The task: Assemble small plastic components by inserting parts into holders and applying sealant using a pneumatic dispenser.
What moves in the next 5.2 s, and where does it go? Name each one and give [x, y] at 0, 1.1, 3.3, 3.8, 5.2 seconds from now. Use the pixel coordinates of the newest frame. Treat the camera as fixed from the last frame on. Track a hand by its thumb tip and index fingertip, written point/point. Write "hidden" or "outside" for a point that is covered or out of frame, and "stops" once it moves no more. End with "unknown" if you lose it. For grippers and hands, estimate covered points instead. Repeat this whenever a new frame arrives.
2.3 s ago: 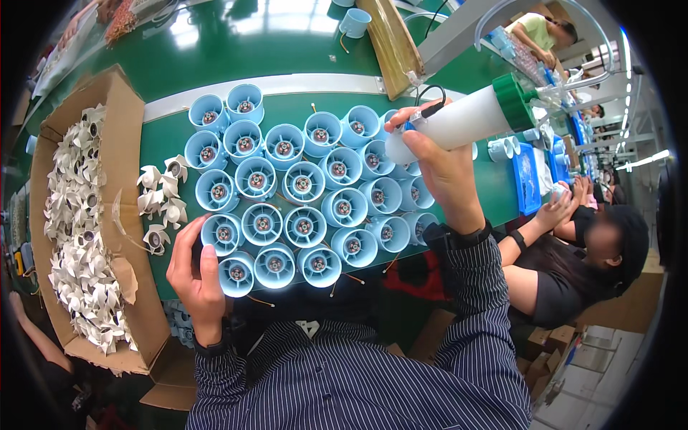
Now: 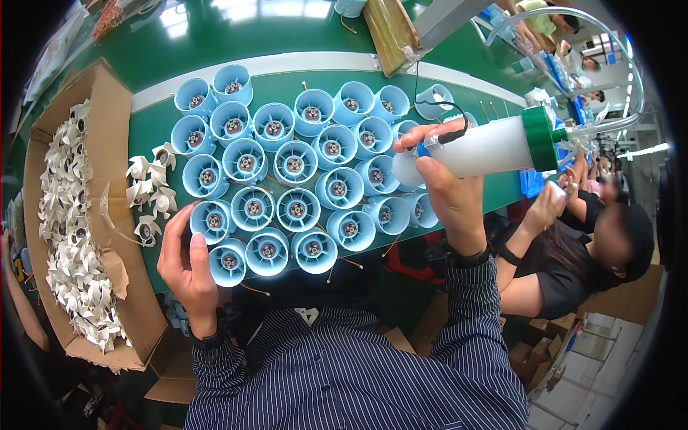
white sealant dispenser with green cap: [482, 149] [490, 198] [464, 217] [462, 218] hidden
right hand: [417, 162]/[430, 131] [431, 218]/[442, 181] [396, 244]/[416, 199] [394, 246]/[412, 200] unknown

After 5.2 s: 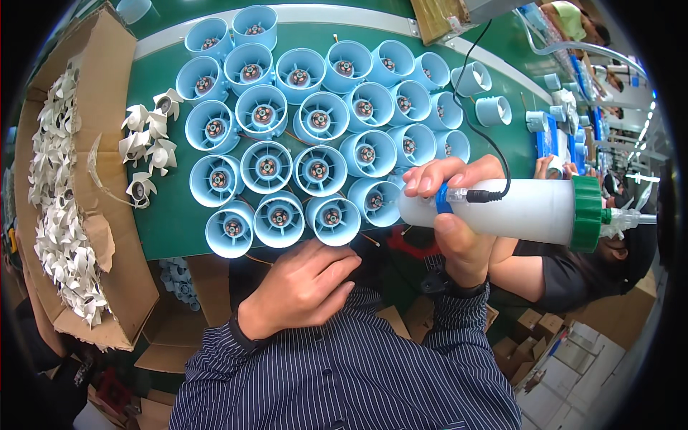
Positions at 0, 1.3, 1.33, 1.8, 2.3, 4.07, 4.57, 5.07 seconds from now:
white sealant dispenser with green cap: hidden [532, 183] [529, 177] [501, 149] [502, 149] [491, 79] stops
left hand: [347, 285]/[356, 261] [179, 198]/[181, 186] [181, 198]/[183, 187] [189, 200]/[191, 192] stops

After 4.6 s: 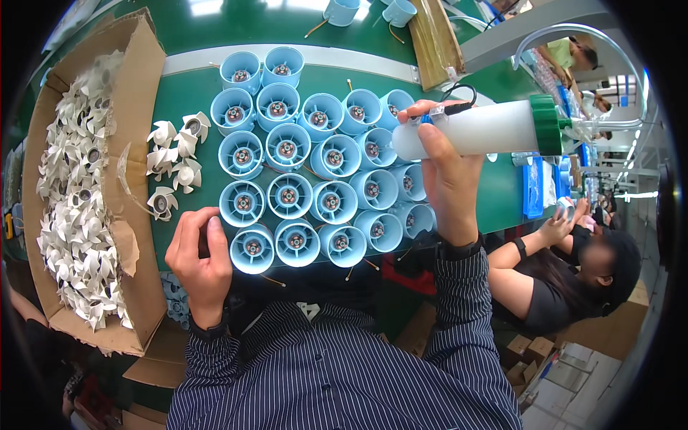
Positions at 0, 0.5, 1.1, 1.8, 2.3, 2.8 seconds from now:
white sealant dispenser with green cap: [480, 129] [481, 130] [479, 66] [456, 70] stops
right hand: [421, 130]/[436, 105] [421, 130]/[437, 104] [417, 66]/[426, 55] [396, 74]/[406, 61] stops

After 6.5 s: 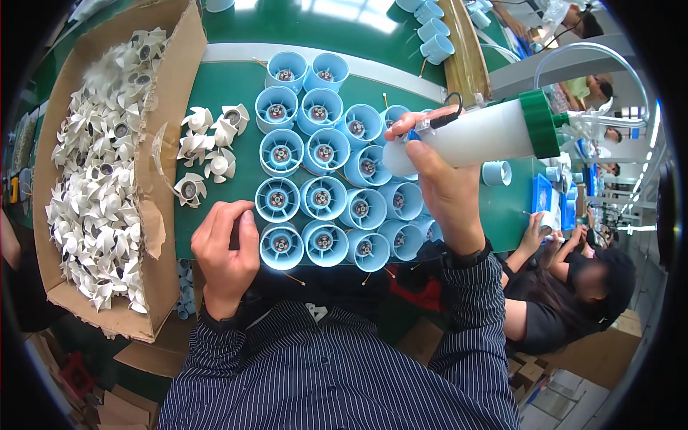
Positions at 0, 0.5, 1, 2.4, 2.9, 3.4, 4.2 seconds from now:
white sealant dispenser with green cap: [475, 137] [476, 142] [476, 144] [477, 200] [476, 202] [498, 225] [476, 255]
right hand: [409, 146]/[422, 118] [410, 149]/[424, 121] [411, 151]/[423, 122] [404, 211]/[428, 177] [402, 214]/[425, 179] [442, 239]/[461, 199] [411, 271]/[437, 232]

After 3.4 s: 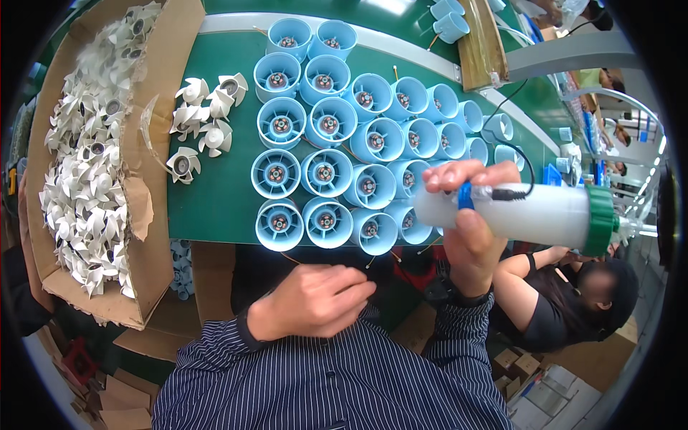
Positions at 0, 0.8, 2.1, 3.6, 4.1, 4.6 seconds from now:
white sealant dispenser with green cap: [519, 212] [492, 243] [458, 235] [416, 232] [461, 166] [460, 164]
left hand: [356, 299]/[370, 285] [353, 271]/[363, 252] [236, 198]/[240, 187] [250, 182]/[252, 173] stops
right hand: [458, 223]/[479, 180] [422, 256]/[451, 215] [372, 258]/[405, 201] [327, 260]/[365, 197] [390, 178]/[409, 131] [389, 174]/[410, 131]

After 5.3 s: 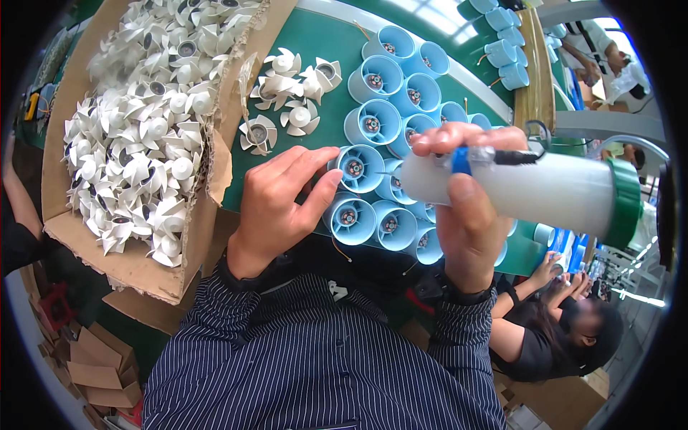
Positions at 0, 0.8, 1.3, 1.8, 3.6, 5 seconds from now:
white sealant dispenser with green cap: [522, 188] [498, 170] [544, 141] [530, 135] [505, 98] [537, 85]
right hand: [439, 181]/[476, 135] [407, 168]/[446, 128] [490, 128]/[503, 98] [476, 119]/[486, 99] [430, 94]/[440, 65] [486, 67]/[492, 58]

